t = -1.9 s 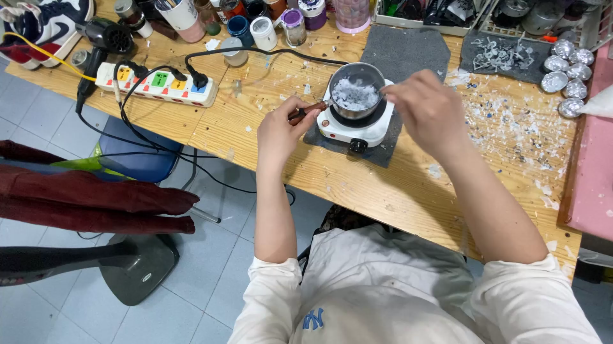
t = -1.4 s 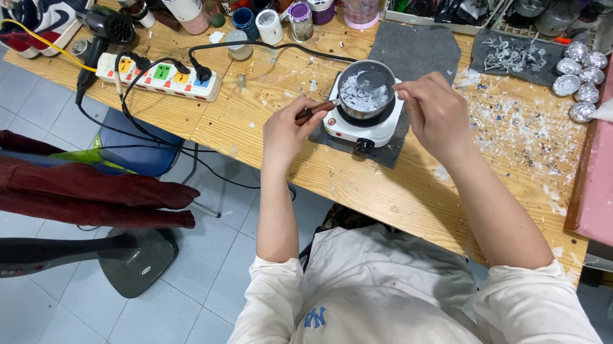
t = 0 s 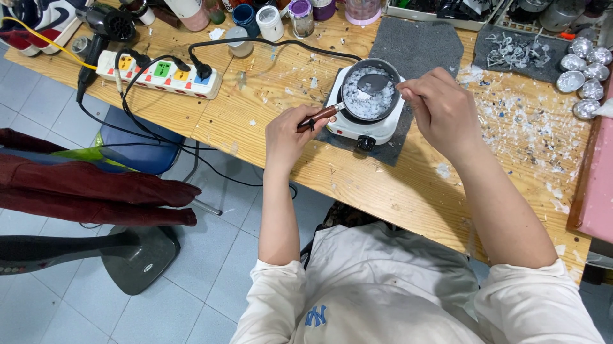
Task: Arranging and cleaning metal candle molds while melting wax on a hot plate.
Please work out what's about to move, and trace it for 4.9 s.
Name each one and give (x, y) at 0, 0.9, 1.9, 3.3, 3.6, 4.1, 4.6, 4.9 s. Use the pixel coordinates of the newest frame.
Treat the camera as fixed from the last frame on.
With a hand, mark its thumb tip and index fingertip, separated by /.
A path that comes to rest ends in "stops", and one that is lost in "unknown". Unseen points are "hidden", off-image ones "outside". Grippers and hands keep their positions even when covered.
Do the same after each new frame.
metal spoon: (383, 85) (389, 78) (384, 93) (384, 86) (382, 82) (388, 85) (387, 84) (371, 98)
right hand: (401, 90)/(403, 92) (401, 100)/(395, 92) (395, 94)/(394, 96) (393, 103)/(395, 98) (394, 104)/(391, 94) (397, 99)/(401, 92) (398, 90)/(400, 90) (380, 118)/(377, 108)

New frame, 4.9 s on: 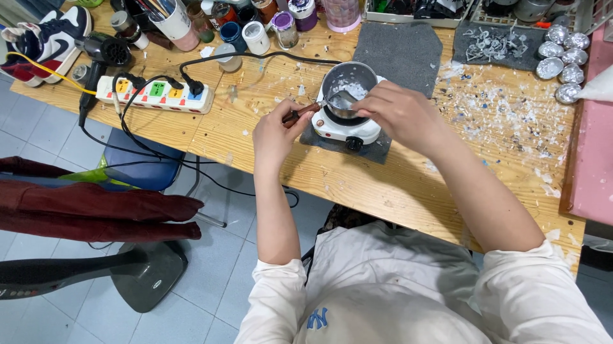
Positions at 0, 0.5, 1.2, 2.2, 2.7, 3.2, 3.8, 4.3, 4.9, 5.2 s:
metal spoon: (350, 98) (367, 92) (371, 79) (368, 72) (369, 77) (370, 91) (359, 88) (365, 84) stops
right hand: (360, 117)/(357, 108) (373, 93)/(382, 102) (382, 80)/(380, 85) (375, 98)/(371, 89) (378, 97)/(375, 93) (372, 98)/(378, 93) (369, 105)/(364, 99) (373, 65)/(371, 81) (372, 93)/(374, 94) (376, 101)/(373, 93)

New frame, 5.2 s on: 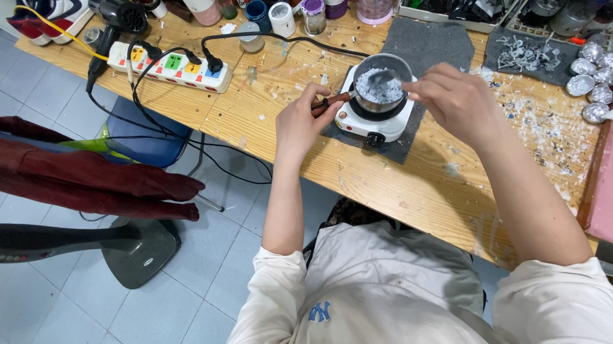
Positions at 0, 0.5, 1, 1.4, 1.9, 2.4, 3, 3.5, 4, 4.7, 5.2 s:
metal spoon: (392, 79) (397, 89) (402, 90) stops
tall stack of metal cup molds: hidden hidden outside outside outside (612, 139) (554, 122) (598, 118) (590, 122) (567, 122) (591, 122)
metal cup mold: hidden hidden hidden hidden hidden hidden hidden (512, 104) (494, 98) (503, 94) (503, 94)
left hand: (341, 105)/(325, 95) (340, 106)/(319, 86) (390, 143)/(388, 135) (554, 210)/(548, 201) (570, 199)/(565, 190) (563, 178)/(582, 120) (534, 154)/(532, 105) (508, 128)/(496, 86) (492, 121)/(478, 82) (530, 149)/(550, 105) (537, 150)/(547, 100)
right hand: (408, 97)/(405, 89) (424, 116)/(419, 102) (470, 160)/(495, 123) outside outside (575, 151)/outside (529, 136)/(567, 102) (565, 125)/outside (554, 131)/(609, 103) (550, 133)/(589, 106) (581, 128)/outside

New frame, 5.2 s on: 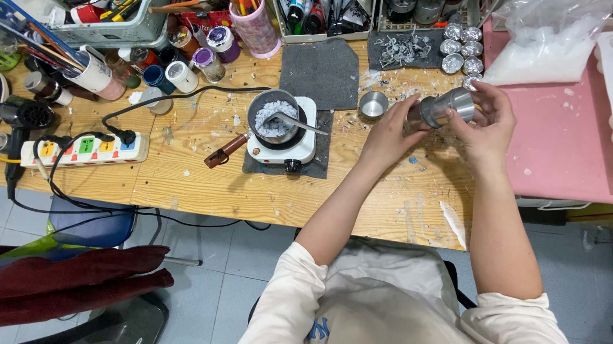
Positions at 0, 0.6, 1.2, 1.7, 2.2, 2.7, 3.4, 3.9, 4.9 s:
tall stack of metal cup molds: (452, 106) (525, 92) (530, 104) stops
short stack of metal cup molds: (421, 114) (423, 110) (421, 111) (417, 107) (378, 89) (412, 100) (417, 105) (405, 103) (378, 139)
metal cup mold: hidden hidden hidden hidden hidden hidden hidden (456, 91) (444, 104)
left hand: (428, 137)/(418, 93) (424, 132)/(418, 91) (420, 130)/(417, 92) (414, 130)/(415, 91) (386, 105)/(358, 73) (409, 125)/(409, 84) (415, 126)/(418, 86) (413, 122)/(390, 79) (386, 156)/(365, 122)
right hand: (448, 112)/(476, 83) (498, 96)/(541, 74) (473, 102)/(490, 95) (422, 120)/(427, 114) (413, 124)/(411, 113) (423, 114)/(428, 100) (427, 116)/(426, 112) (454, 108)/(459, 101) (454, 109)/(470, 99)

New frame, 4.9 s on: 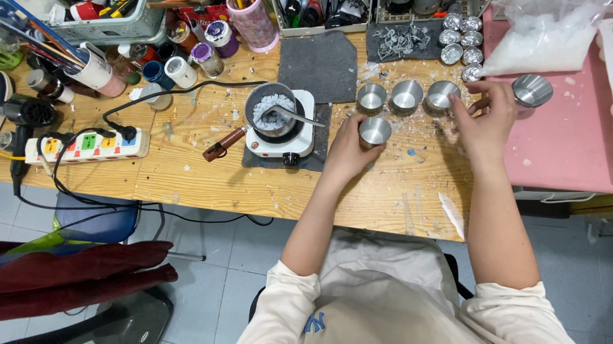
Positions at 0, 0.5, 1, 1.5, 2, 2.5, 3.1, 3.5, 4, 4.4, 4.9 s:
tall stack of metal cup molds: (529, 94) (529, 94) (529, 94) (459, 98) (420, 113) (369, 89) (372, 91) (406, 108) (407, 106) (404, 102) (389, 93)
metal cup mold: hidden hidden hidden hidden hidden (420, 125) (406, 131) stops
metal cup mold: hidden hidden hidden hidden hidden hidden hidden hidden hidden (422, 97) (448, 131)
left hand: (384, 150)/(364, 116) (380, 148)/(357, 113) (429, 139)/(409, 89) (440, 141)/(424, 85) (426, 138)/(417, 90) (390, 99)/(359, 68) (394, 101)/(363, 69) (420, 135)/(410, 85) (415, 131)/(412, 84) (412, 126)/(406, 80) (406, 109)/(383, 70)
right hand: (453, 101)/(469, 91) (458, 98)/(478, 88) (508, 95)/(595, 68) (448, 117)/(478, 77) (423, 126)/(433, 93) (413, 144)/(426, 110) (400, 149)/(418, 109) (411, 129)/(414, 114) (417, 121)/(420, 117) (441, 108)/(444, 107) (447, 144)/(456, 123)

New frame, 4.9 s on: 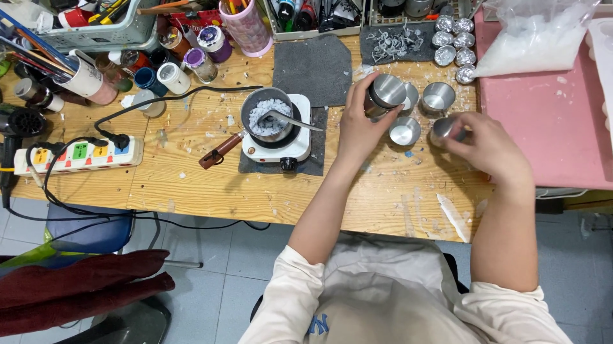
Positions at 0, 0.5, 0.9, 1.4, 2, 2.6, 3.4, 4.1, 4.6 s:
tall stack of metal cup molds: (385, 95) (393, 99) (408, 106) (365, 84) (378, 90) (402, 110) (398, 108) (395, 117) (405, 113)
metal cup mold: hidden hidden hidden (411, 131) (366, 169) stops
metal cup mold: hidden hidden hidden hidden hidden hidden (439, 93) (419, 107) (418, 114)
left hand: (402, 110)/(378, 72) (406, 116)/(387, 75) (417, 133)/(414, 86) (387, 99)/(376, 102) (398, 107)/(387, 104) (413, 135)/(407, 88) (410, 126)/(410, 92) (411, 132)/(407, 94) (407, 127)/(411, 107)
right hand: (442, 145)/(451, 123) (448, 122)/(471, 108) (411, 130)/(416, 117) (420, 153)/(424, 141) (378, 188)/(378, 171) (406, 130)/(411, 125) (454, 105)/(458, 100) (416, 131)/(420, 122) (407, 136)/(414, 130)

